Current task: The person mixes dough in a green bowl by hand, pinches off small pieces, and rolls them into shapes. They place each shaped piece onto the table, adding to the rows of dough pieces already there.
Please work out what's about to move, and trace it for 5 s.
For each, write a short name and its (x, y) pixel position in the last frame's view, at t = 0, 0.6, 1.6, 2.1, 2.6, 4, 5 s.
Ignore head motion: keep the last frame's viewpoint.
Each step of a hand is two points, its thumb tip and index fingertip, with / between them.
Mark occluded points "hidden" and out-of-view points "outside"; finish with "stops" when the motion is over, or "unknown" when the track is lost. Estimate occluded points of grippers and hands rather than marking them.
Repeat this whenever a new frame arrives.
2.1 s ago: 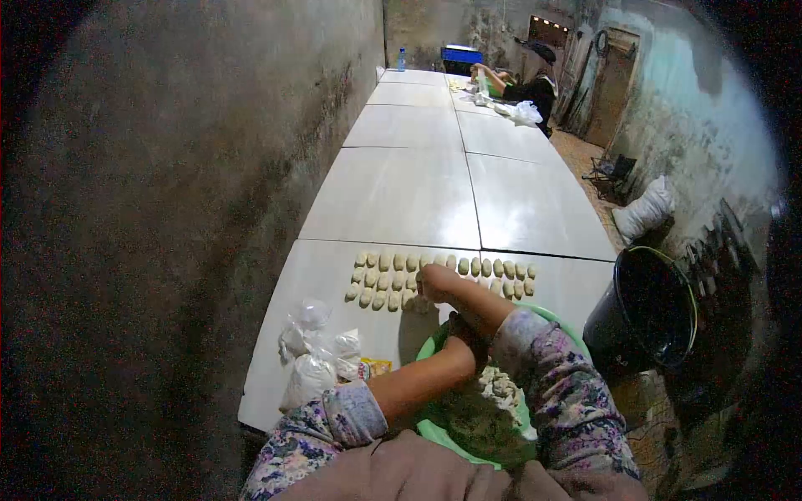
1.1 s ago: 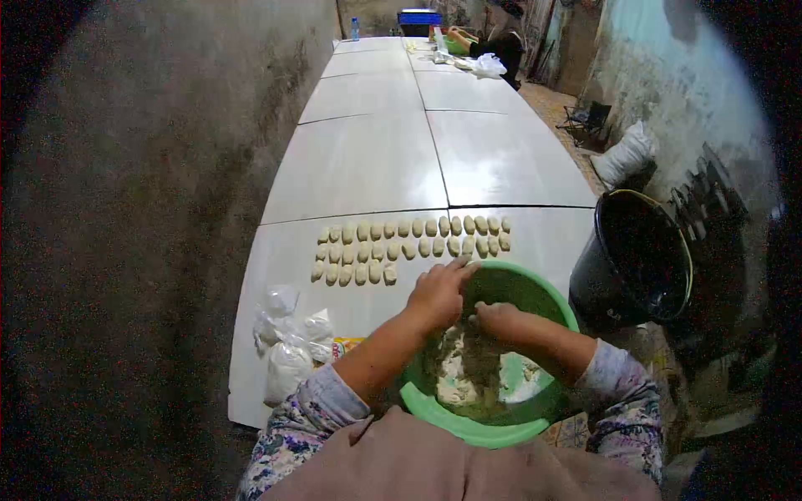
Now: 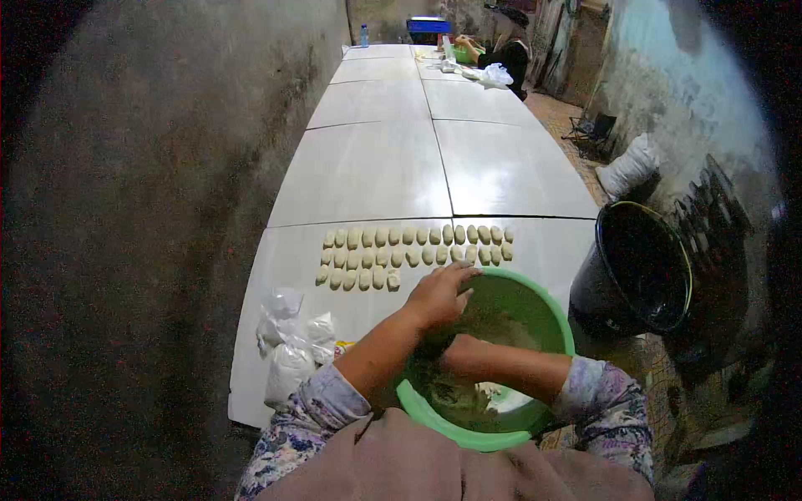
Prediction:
green bowl: (485, 358) (484, 358) (482, 357) (472, 355) stops
small oval dough piece: hidden hidden (459, 329) (458, 323) (463, 311) (458, 289) (457, 316)
left hand: (467, 291)/(475, 269) (472, 292)/(476, 271) (469, 284)/(472, 271) (454, 279)/(458, 269) (454, 283)/(457, 269) (452, 304)/(454, 290) (450, 326)/(437, 329)
right hand: (439, 367)/(433, 361) (466, 346)/(459, 342) (474, 329)/(463, 321) (475, 316)/(460, 302) (471, 325)/(454, 311) (459, 289)/(458, 287) (467, 325)/(463, 315)

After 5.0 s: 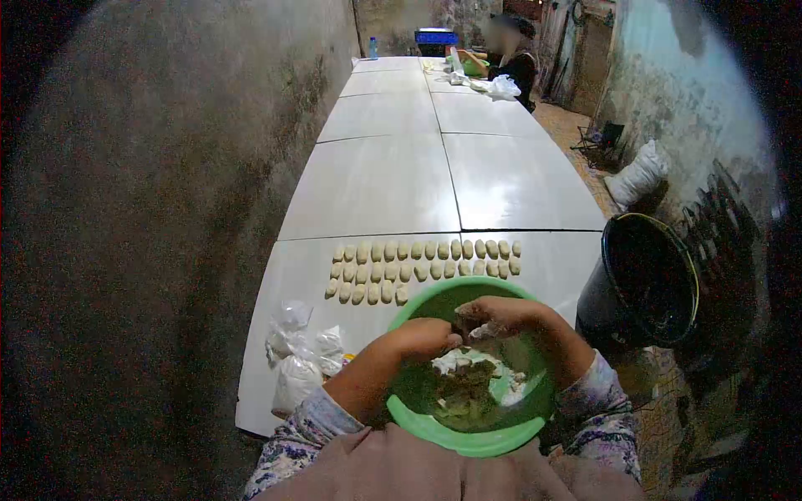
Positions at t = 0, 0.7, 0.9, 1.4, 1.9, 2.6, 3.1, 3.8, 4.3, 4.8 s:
small oval dough piece: (462, 331) (459, 319) (473, 297) (458, 301) (465, 309) (461, 305) (463, 296) (462, 292) (459, 293) (452, 288)
left hand: (456, 341)/(444, 344) (454, 344)/(458, 339) (452, 341)/(460, 334) (453, 326)/(464, 304) (461, 322)/(461, 311) (459, 306)/(464, 309) (455, 292)/(465, 286) (456, 294)/(455, 285) (455, 292)/(457, 293) (445, 287)/(453, 293)
right hand: (472, 340)/(468, 331) (476, 322)/(458, 316) (467, 296)/(462, 301) (468, 303)/(455, 303) (465, 314)/(468, 305) (468, 311)/(466, 297) (474, 294)/(470, 286) (468, 295)/(470, 282) (467, 285)/(464, 274) (466, 285)/(459, 269)

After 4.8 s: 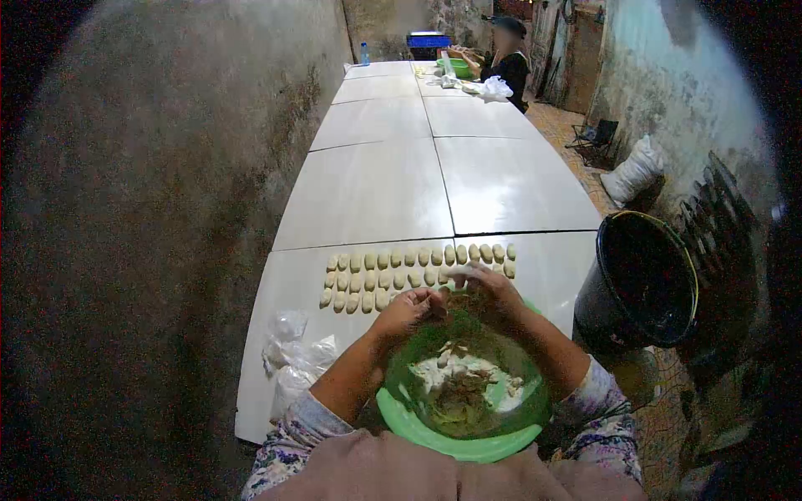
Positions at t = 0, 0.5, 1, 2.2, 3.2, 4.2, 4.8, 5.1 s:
small oval dough piece: (444, 296) (449, 299) (447, 304) (460, 298) (452, 300) stops
left hand: (437, 295)/(446, 301) (449, 298)/(451, 295) (445, 297)/(455, 296) (447, 301)/(442, 274) (447, 307)/(443, 271) (445, 304)/(440, 274) (457, 318)/(453, 289) (451, 304)/(455, 314)
right hand: (458, 292)/(450, 277) (463, 302)/(456, 286) (451, 302)/(445, 280) (459, 302)/(453, 296) (458, 307)/(445, 270) (466, 305)/(454, 291) (458, 301)/(457, 298) (460, 290)/(449, 282)

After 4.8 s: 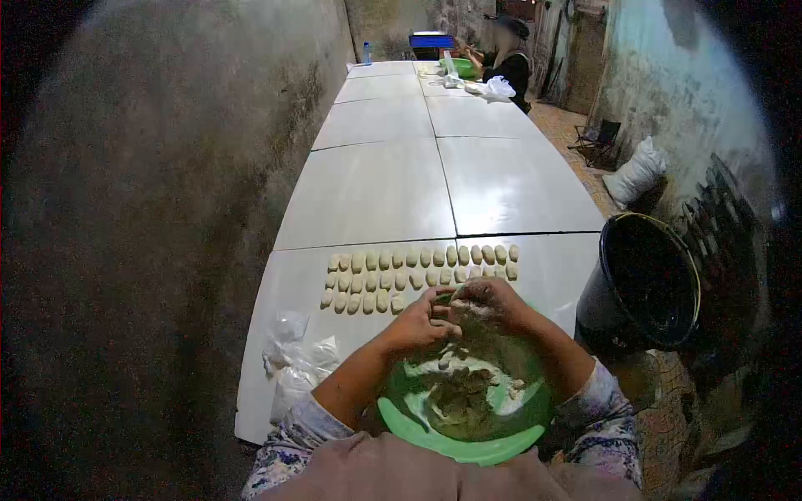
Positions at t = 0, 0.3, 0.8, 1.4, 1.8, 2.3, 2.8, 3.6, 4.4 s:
small oval dough piece: (460, 304) (456, 303) (459, 301) (454, 304) (459, 305) (462, 293) (445, 293) (454, 296) (457, 297)
left hand: (459, 321)/(455, 290) (453, 306)/(456, 316) (452, 301)/(459, 304) (450, 310)/(454, 315) (453, 312)/(460, 317) (449, 296)/(457, 305) (441, 292)/(450, 295) (450, 302)/(453, 302) (449, 299)/(449, 307)
right hand: (460, 303)/(460, 299) (462, 292)/(451, 284) (467, 299)/(459, 294) (458, 296)/(459, 295) (458, 302)/(457, 299) (463, 294)/(462, 280) (456, 308)/(451, 264) (459, 294)/(447, 272) (458, 295)/(453, 281)

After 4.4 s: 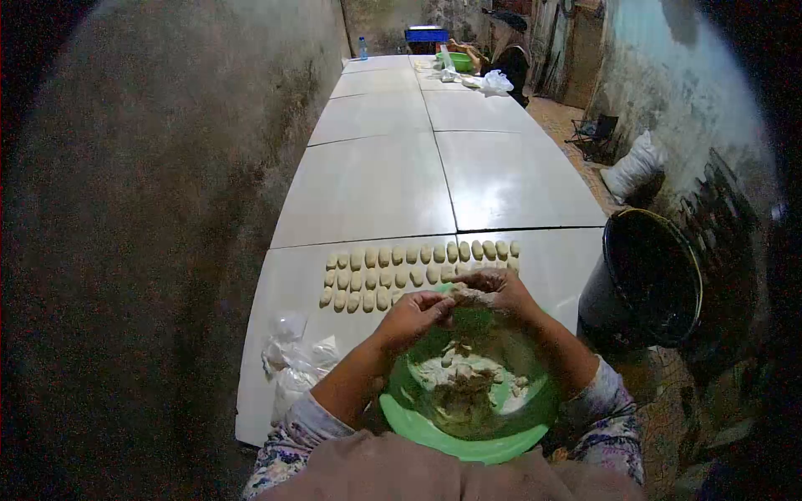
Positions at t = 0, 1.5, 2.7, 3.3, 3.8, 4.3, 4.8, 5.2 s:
green bowl: (469, 373) (469, 373) (472, 388) (481, 400) (483, 395) (487, 394) (479, 392) (466, 374)
small oval dough piece: (460, 294) (461, 304) (469, 278) (406, 299) (409, 299) (412, 301) (409, 305) hidden
left hand: (452, 298)/(451, 305) (454, 296)/(458, 308) (434, 346)/(433, 302) (444, 361)/(436, 350) (445, 351)/(440, 338) (448, 348)/(441, 338) (465, 348)/(460, 298) (410, 329)/(422, 283)
right hand: (460, 292)/(456, 278) (466, 310)/(454, 294) (475, 275)/(476, 270) (413, 289)/(409, 284) (412, 281)/(408, 277) (421, 292)/(425, 291) (422, 251)/(417, 248) (466, 332)/(462, 325)

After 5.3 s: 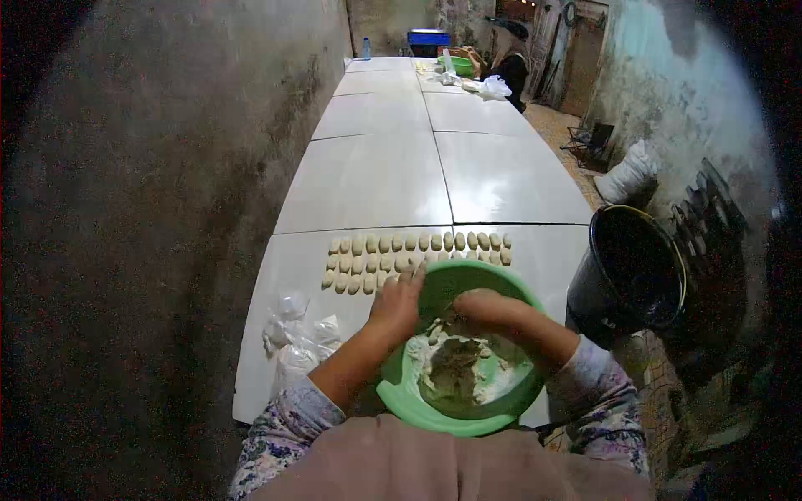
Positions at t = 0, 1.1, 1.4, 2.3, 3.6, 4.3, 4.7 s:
left hand: (408, 304)/(420, 263) (429, 304)/(437, 289) (442, 309)/(445, 293) (440, 305)/(433, 301) (441, 309)/(437, 292) (433, 287)/(443, 299) (436, 299)/(445, 304)
right hand: (457, 321)/(453, 311) (442, 299)/(436, 305) (448, 298)/(441, 295) (463, 299)/(457, 294) (450, 287)/(445, 278) (447, 299)/(441, 279) (446, 297)/(444, 286)

